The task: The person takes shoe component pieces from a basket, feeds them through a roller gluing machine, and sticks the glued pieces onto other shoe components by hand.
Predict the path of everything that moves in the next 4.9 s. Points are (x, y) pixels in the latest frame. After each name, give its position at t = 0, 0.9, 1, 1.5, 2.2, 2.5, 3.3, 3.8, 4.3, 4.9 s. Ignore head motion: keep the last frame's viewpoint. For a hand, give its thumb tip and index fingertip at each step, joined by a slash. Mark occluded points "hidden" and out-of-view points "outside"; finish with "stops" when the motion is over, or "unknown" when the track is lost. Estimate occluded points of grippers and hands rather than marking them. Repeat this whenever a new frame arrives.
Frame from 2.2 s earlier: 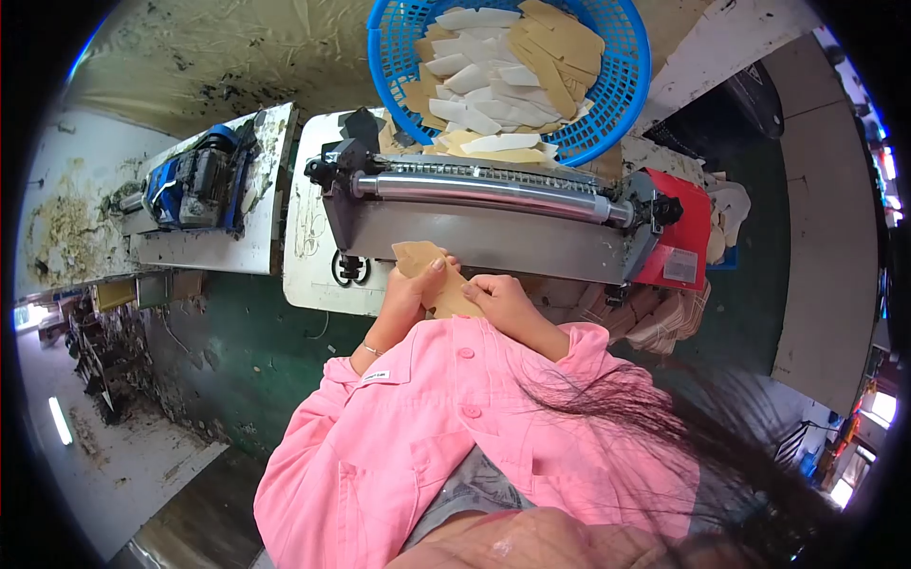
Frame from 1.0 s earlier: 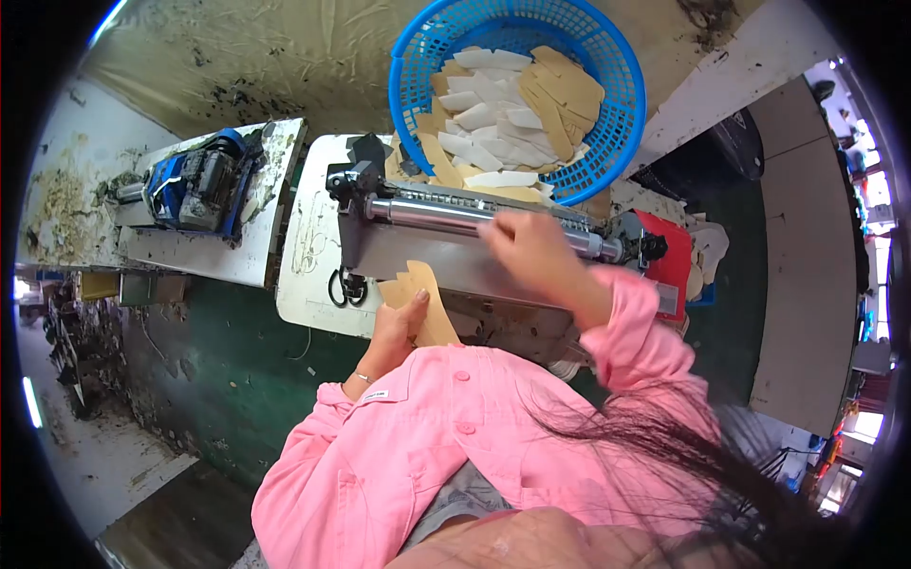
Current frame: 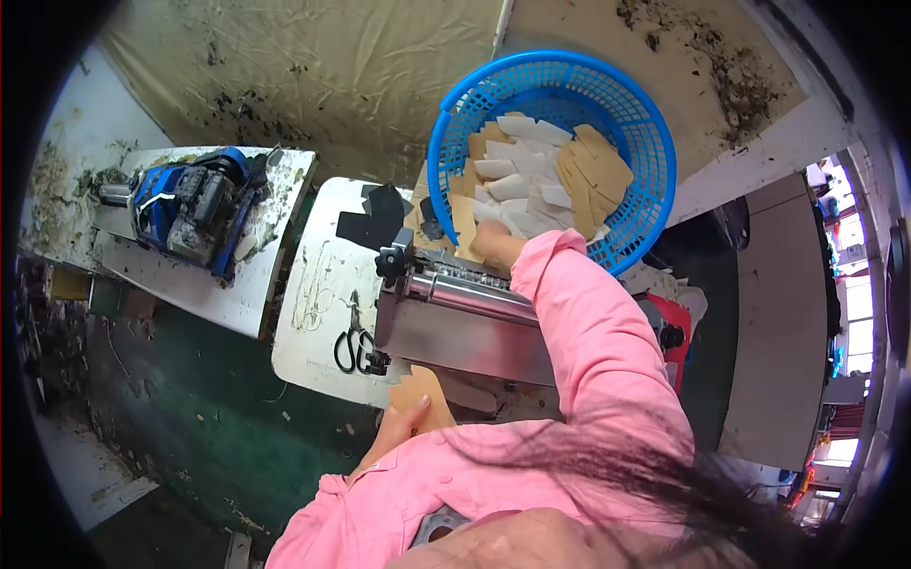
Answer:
stack of tan shoe pieces: (423, 397) (494, 381) (491, 391) (499, 388) (496, 383) (480, 384) (484, 387) (481, 394) stops
tan shoe piece: hidden (507, 365) (508, 365) (539, 281) hidden hidden hidden hidden hidden hidden
tan shoe piece: hidden hidden hidden hidden hidden (516, 381) (558, 275) hidden hidden hidden
tan shoe piece: hidden hidden hidden hidden hidden hidden (540, 346) (553, 273) hidden hidden
tan shoe piece: hidden hidden hidden hidden hidden hidden hidden (512, 380) (552, 332) (547, 293)
left hand: (426, 402)/(424, 390) (503, 364)/(495, 363) (499, 371)/(490, 370) (494, 368)/(484, 364) (510, 373)/(503, 372) (494, 375)/(494, 371) (487, 377)/(481, 372) stops
right hand: (466, 236)/(475, 229) (536, 396)/(535, 397) (542, 392)/(539, 398) (533, 410)/(531, 409) (515, 404)/(519, 404) (528, 390)/(530, 393) (554, 356)/(545, 370) (532, 396)/(531, 403) (559, 357)/(552, 372) (550, 383)/(547, 393)

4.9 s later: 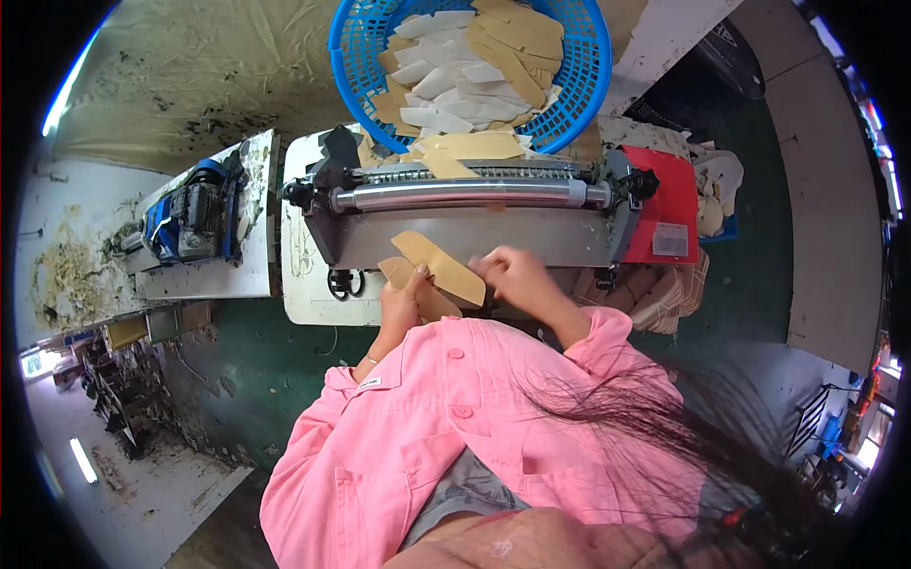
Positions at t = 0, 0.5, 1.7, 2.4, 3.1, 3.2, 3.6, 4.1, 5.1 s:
tan shoe piece: (440, 267) (454, 161) hidden hidden hidden hidden hidden hidden hidden
tan shoe piece: hidden hidden hidden hidden (448, 281) (442, 285) (461, 228) (451, 148) hidden
tan shoe piece: hidden hidden hidden hidden hidden hidden hidden (446, 281) (465, 161)
left hand: (421, 267)/(425, 269) (425, 257)/(435, 249) (430, 260)/(430, 260) (434, 264)/(438, 264) (435, 273)/(435, 268) (434, 274)/(434, 269) (420, 276)/(428, 270) (429, 267)/(434, 268) (414, 270)/(414, 269)
right hand: (477, 262)/(489, 274) (450, 306)/(464, 297) (465, 292)/(468, 292) (467, 291)/(478, 296) (466, 284)/(470, 285) (462, 291)/(467, 293) (491, 229)/(490, 246) (466, 294)/(470, 294) (457, 299)/(462, 297)

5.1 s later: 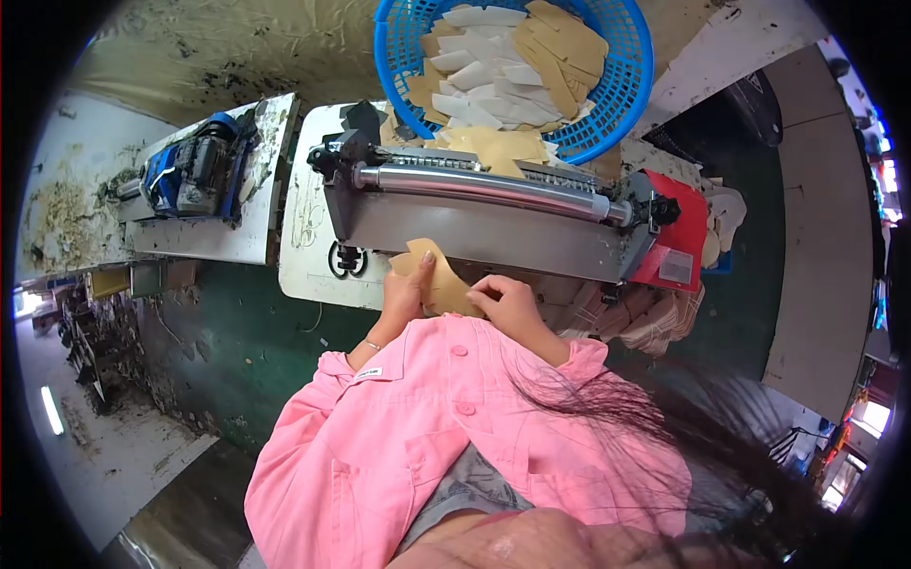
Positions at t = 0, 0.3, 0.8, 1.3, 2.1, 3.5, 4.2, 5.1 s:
stack of tan shoe pieces: (426, 277) (440, 290) (439, 301) (441, 296) (455, 289) (440, 289) (469, 286) (462, 270)
tan shoe piece: (446, 279) (462, 255) (502, 160) hidden hidden hidden hidden hidden
tan shoe piece: hidden hidden (450, 277) (509, 220) (492, 147) hidden hidden hidden
tan shoe piece: hidden hidden hidden hidden hidden (470, 250) (500, 147) hidden
left hand: (430, 258)/(429, 257) (427, 263)/(430, 252) (428, 257)/(428, 257) (422, 266)/(435, 259) (431, 254)/(446, 247) (421, 264)/(432, 257) (442, 251)/(453, 252) (455, 255)/(458, 251)
right hand: (472, 294)/(476, 292) (494, 262)/(498, 268) (483, 278)/(487, 277) (537, 216)/(529, 224) (477, 281)/(471, 295) (489, 285)/(493, 293) (483, 290)/(487, 295) (472, 276)/(474, 283)

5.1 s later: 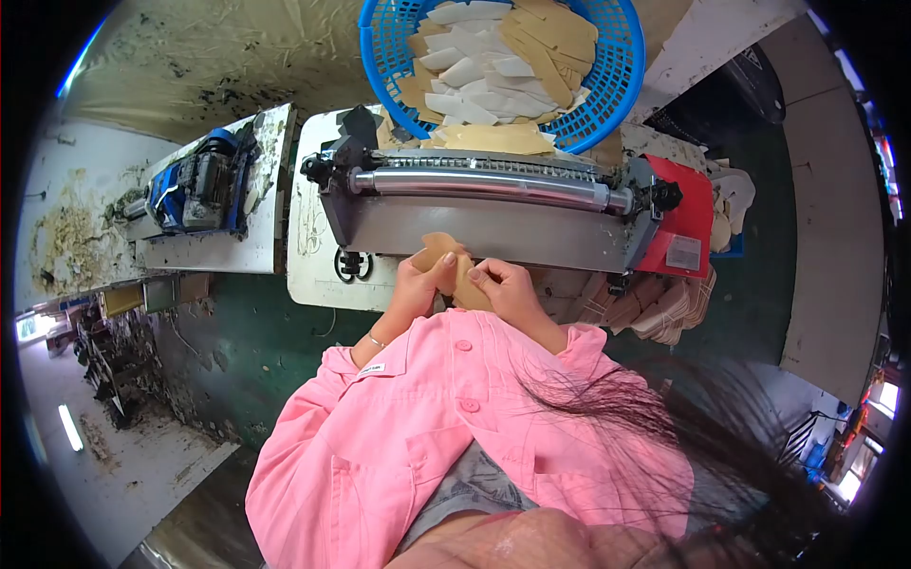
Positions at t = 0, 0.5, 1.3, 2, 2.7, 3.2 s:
stack of tan shoe pieces: (450, 270) (429, 271) (432, 264) (426, 282) (475, 160) (475, 160)
tan shoe piece: (464, 275) (472, 248) (474, 156) hidden hidden hidden
tan shoe piece: hidden hidden (458, 281) (479, 239) (500, 141) hidden
left hand: (452, 254)/(456, 250) (406, 251)/(418, 247) (434, 249)/(442, 239) (394, 250)/(406, 259) (393, 283)/(400, 276) (410, 310)/(417, 306)
right hand: (470, 274)/(474, 281) (501, 256)/(503, 265) (476, 283)/(480, 285) (498, 248)/(502, 256) (494, 295)/(502, 299) (469, 303)/(470, 276)

